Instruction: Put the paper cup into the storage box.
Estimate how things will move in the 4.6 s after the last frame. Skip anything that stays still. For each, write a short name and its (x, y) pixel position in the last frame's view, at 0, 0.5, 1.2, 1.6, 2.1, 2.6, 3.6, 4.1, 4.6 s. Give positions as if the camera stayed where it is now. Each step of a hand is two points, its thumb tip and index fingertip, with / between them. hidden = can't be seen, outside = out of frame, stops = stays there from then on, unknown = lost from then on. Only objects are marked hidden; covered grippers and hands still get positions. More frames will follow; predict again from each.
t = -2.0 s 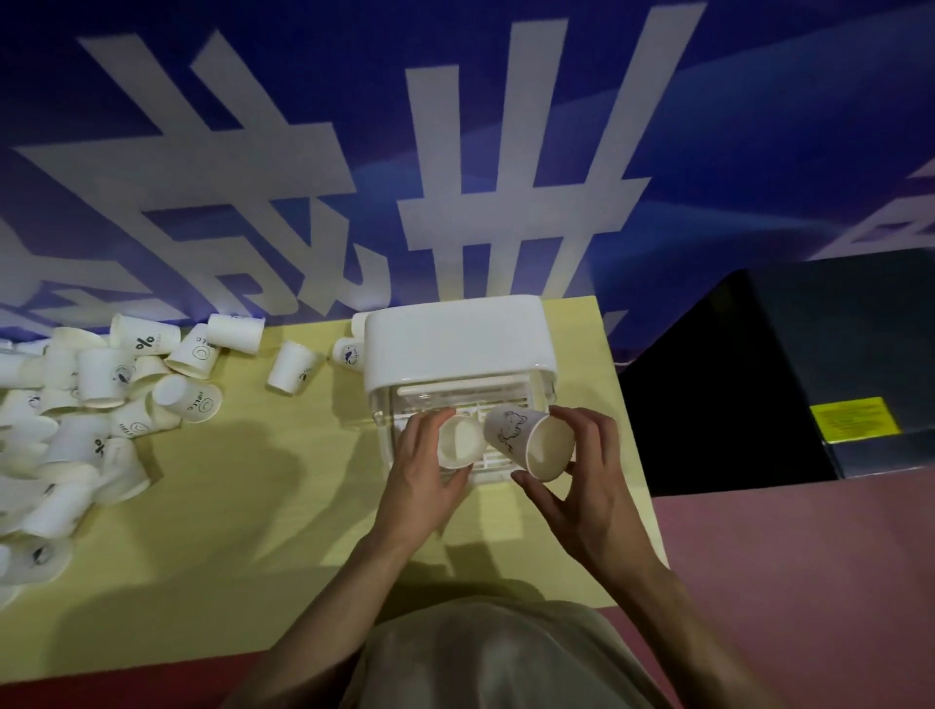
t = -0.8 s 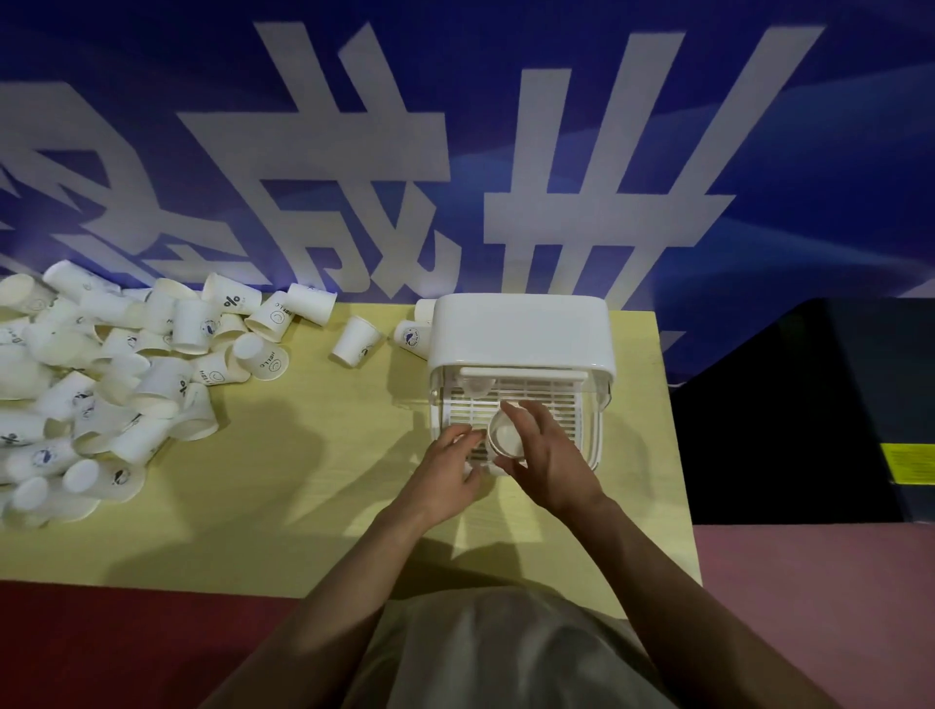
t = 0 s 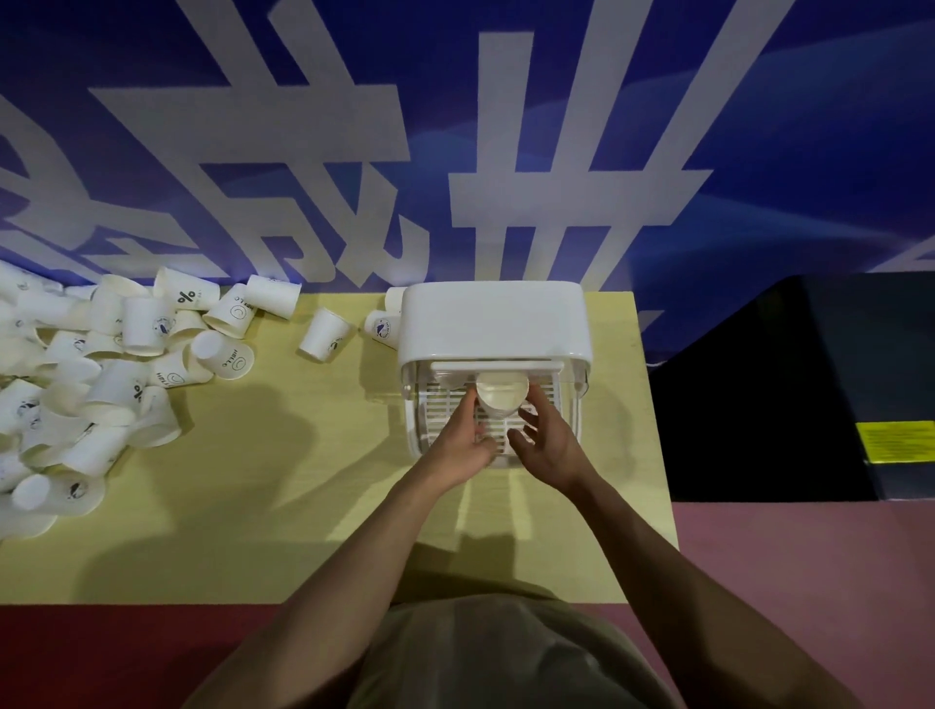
white paper cup with small print: (324, 335) (324, 335) (324, 335) (324, 335) (324, 335) (327, 333) (257, 385) (287, 410) (420, 428)
paper cup with blue logo: (381, 327) (381, 327) (381, 327) (381, 327) (381, 327) (381, 327) (336, 351) (347, 419) (518, 468)
left hand: (494, 442)/(486, 384) (496, 418)/(490, 389) (482, 427)/(475, 387) (404, 457)/(392, 411) (302, 356)/(283, 323) (330, 345)/(319, 314) (260, 403)/(251, 351) (296, 433)/(283, 378) (438, 452)/(421, 399)
right hand: (514, 434)/(517, 387) (509, 403)/(504, 394) (509, 425)/(523, 392) (448, 454)/(449, 419) (336, 457)/(343, 423) (320, 401)/(328, 363) (325, 364)/(338, 338) (343, 441)/(363, 396) (516, 487)/(540, 440)

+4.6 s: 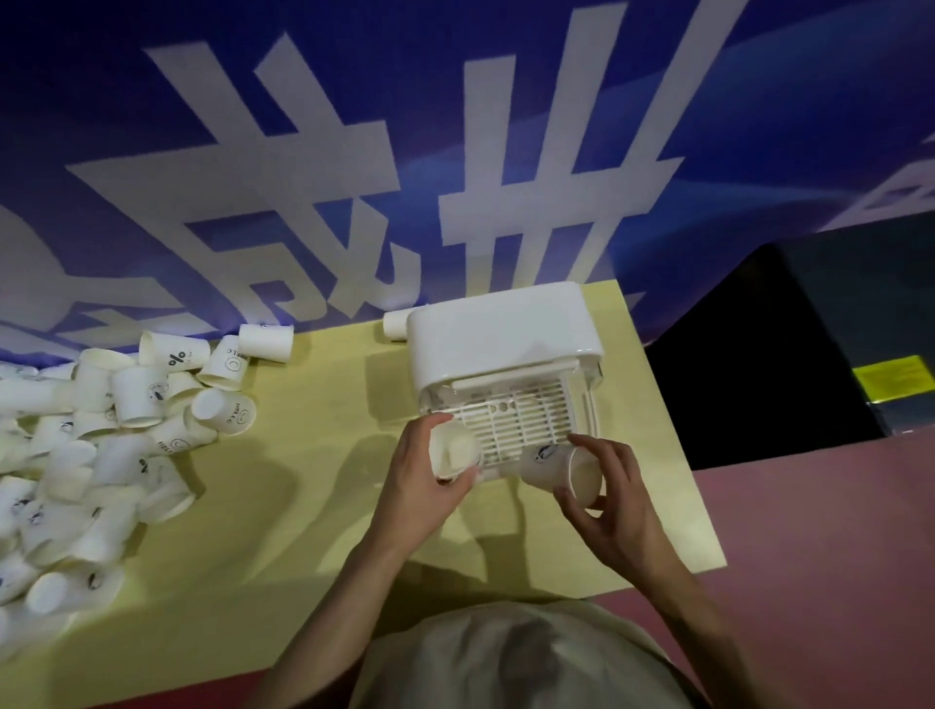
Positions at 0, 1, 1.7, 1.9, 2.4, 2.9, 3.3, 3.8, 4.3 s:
white paper cup with small print: (453, 449) (475, 447) hidden hidden hidden hidden hidden hidden hidden
paper cup with blue logo: (560, 471) (534, 439) (470, 446) (472, 449) hidden hidden hidden (467, 439) (467, 439)
white paper cup with dark logo: (397, 325) (397, 325) (397, 325) (397, 325) (397, 325) (389, 319) (397, 325) (351, 344) (351, 362)
white paper cup with lettering: (266, 342) (266, 342) (266, 342) (266, 342) (266, 342) (266, 342) (266, 342) (266, 342) (300, 342)
left hand: (477, 469)/(450, 420) (499, 471)/(470, 421) (401, 499)/(377, 450) (374, 502)/(351, 453) (306, 491)/(282, 448) (242, 465)/(226, 430) (236, 454)/(233, 426) (247, 381)/(236, 347) (283, 368)/(269, 331)
right hand: (561, 489)/(575, 439) (539, 463)/(536, 414) (467, 471)/(465, 421) (465, 476)/(466, 425) (394, 475)/(399, 430) (351, 331)/(374, 306) (370, 313)/(403, 297) (322, 326)/(357, 309) (338, 363)/(340, 360)

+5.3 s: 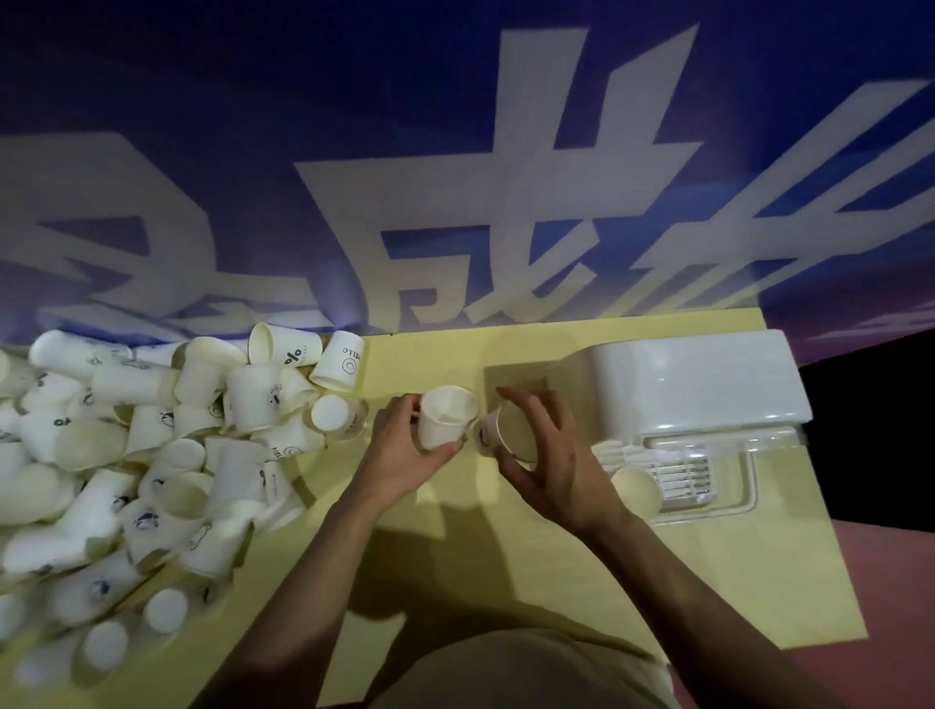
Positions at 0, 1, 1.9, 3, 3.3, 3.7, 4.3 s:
white paper cup with dark logo: (504, 433) (791, 556) (796, 551) (639, 494) stops
white paper cup with lettering: (444, 417) (663, 510) (622, 489) hidden hidden hidden hidden
left hand: (462, 445)/(430, 406) (708, 555)/(682, 495) (663, 532)/(635, 468) (591, 598)/(552, 534) (575, 608)/(533, 546) (416, 532)/(375, 485) (343, 433)/(324, 386)
right hand: (499, 444)/(506, 391) (828, 585)/(835, 535) (831, 572)/(831, 526) (644, 534)/(640, 476) (638, 540)/(631, 473) (577, 573)/(578, 518) (454, 517)/(453, 469)

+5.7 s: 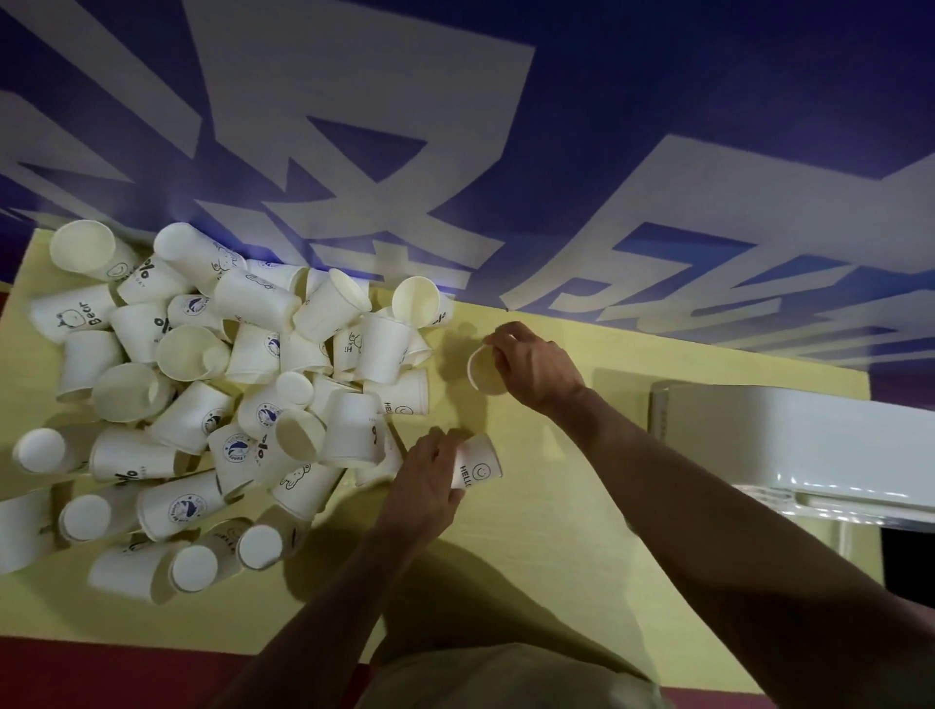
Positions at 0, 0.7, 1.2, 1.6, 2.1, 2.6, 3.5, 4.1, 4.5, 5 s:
paper cup with smiley face: (472, 462) (489, 456) (583, 507) (765, 581) (781, 560) (738, 534) hidden hidden hidden hidden
paper cup with smiley face: (489, 367) (541, 412) (674, 506) (854, 631) (912, 622) (904, 613) (741, 530) stops
left hand: (464, 493)/(462, 434) (499, 487)/(491, 419) (615, 555)/(599, 481) (794, 627)/(807, 569) (808, 599)/(822, 545) (772, 570)/(761, 507) (759, 665)/(729, 604) (588, 610)/(563, 558) (404, 497)/(347, 451) (383, 467)/(341, 417)
right hand: (494, 350)/(490, 339) (526, 444)/(541, 390) (673, 541)/(697, 487) (869, 672)/(909, 621) outside outside (748, 574)/(753, 519) (697, 600)/(708, 547) (556, 585)/(563, 527) (518, 539)/(526, 485)

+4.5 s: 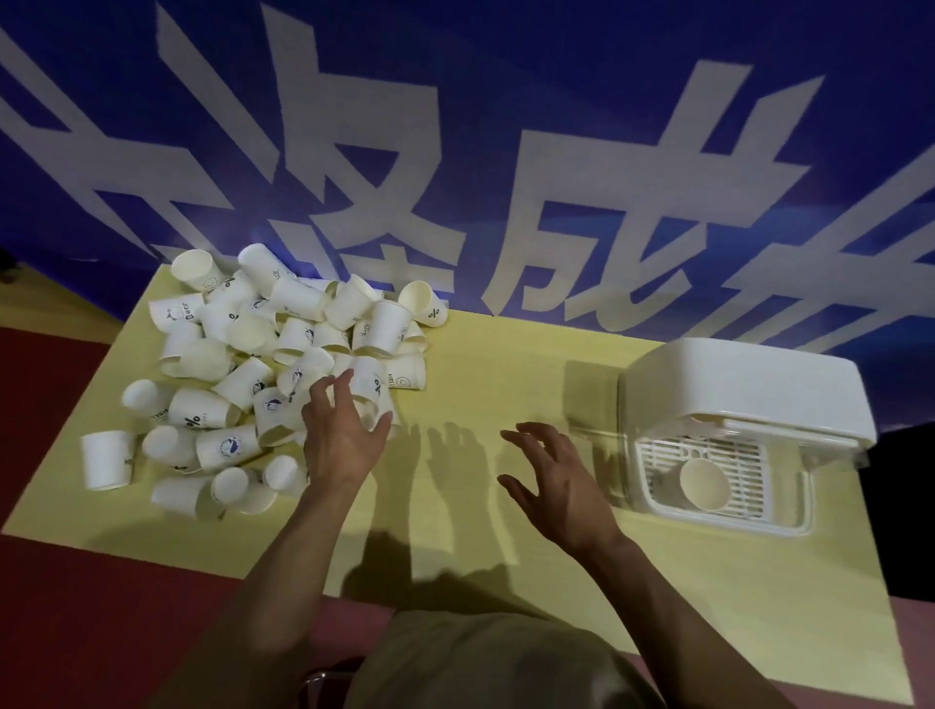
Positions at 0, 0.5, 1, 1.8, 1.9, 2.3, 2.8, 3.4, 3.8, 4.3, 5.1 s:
paper cup with percent sign: (365, 380) (365, 381) (333, 383) (397, 371) (425, 378) (597, 442) (717, 488) (697, 482) hidden hidden hidden
paper cup with line drawing: (403, 371) (403, 371) (400, 367) (498, 406) (528, 422) (669, 501) (834, 539) (825, 524) (770, 494) (699, 481) (702, 481)
left hand: (390, 420)/(349, 380) (378, 409)/(350, 371) (343, 392)/(313, 365) (403, 395)/(381, 348) (429, 404)/(413, 356) (606, 474)/(602, 409) (750, 522)/(739, 456) (722, 514)/(714, 455) (725, 527)/(703, 460) (662, 540)/(635, 479) (367, 474)/(349, 433)
right hand: (503, 480)/(508, 432) (478, 455)/(485, 411) (408, 393)/(420, 350) (484, 414)/(511, 380) (515, 429)/(542, 396) (665, 522)/(695, 480) (839, 571)/(876, 523) (842, 554)/(853, 494) (778, 519)/(796, 464) (690, 518)/(696, 460) (467, 461)/(491, 414)

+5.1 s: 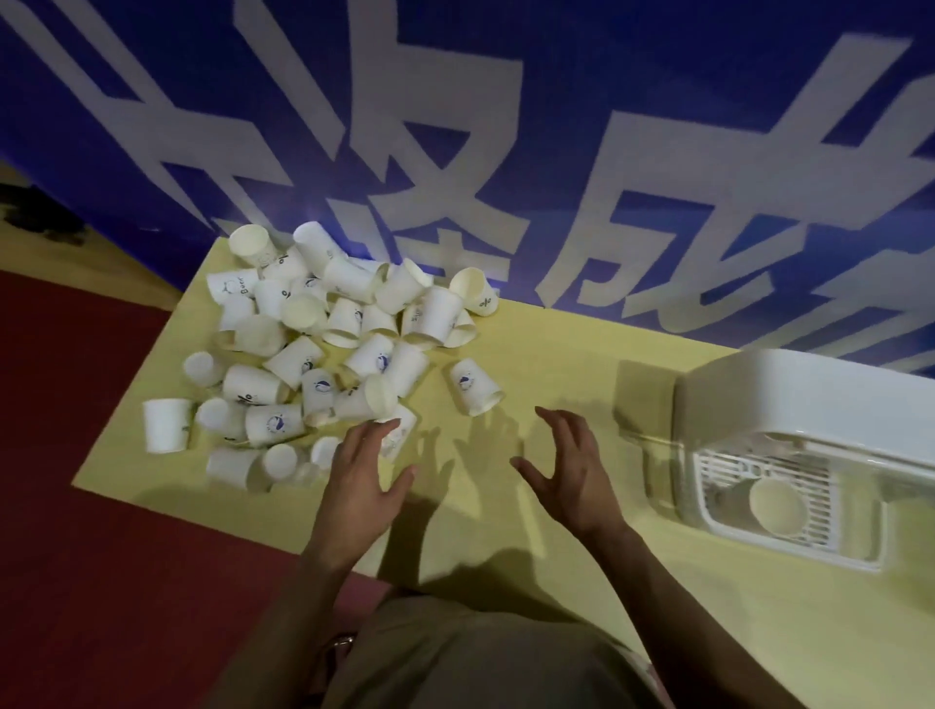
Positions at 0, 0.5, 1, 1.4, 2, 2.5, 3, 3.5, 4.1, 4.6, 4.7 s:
paper cup with blue logo: (475, 386) (479, 380) (489, 413) (520, 419) (777, 522) outside (895, 534) (779, 503) (785, 506) (824, 500) (853, 498)
white paper cup: (370, 398) (370, 398) (373, 392) (393, 383) (677, 469) (793, 512) (748, 498) hidden hidden hidden hidden
left hand: (415, 466)/(398, 423) (332, 433)/(324, 388) (383, 418)/(375, 359) (400, 403)/(388, 351) (698, 505)/(701, 433) (819, 546)/(835, 480) (796, 538)/(787, 461) (772, 542)/(767, 472) (759, 545)/(752, 478) (795, 552)/(804, 473) (820, 552)/(823, 469)
right hand: (516, 461)/(543, 414) (464, 398)/(504, 376) (482, 430)/(503, 390) (512, 436)/(540, 393) (779, 549)/(811, 509) outside (913, 559)/(928, 512) (766, 526)/(773, 475) (801, 558)/(818, 513) (815, 564)/(843, 506) (842, 560)/(879, 505)

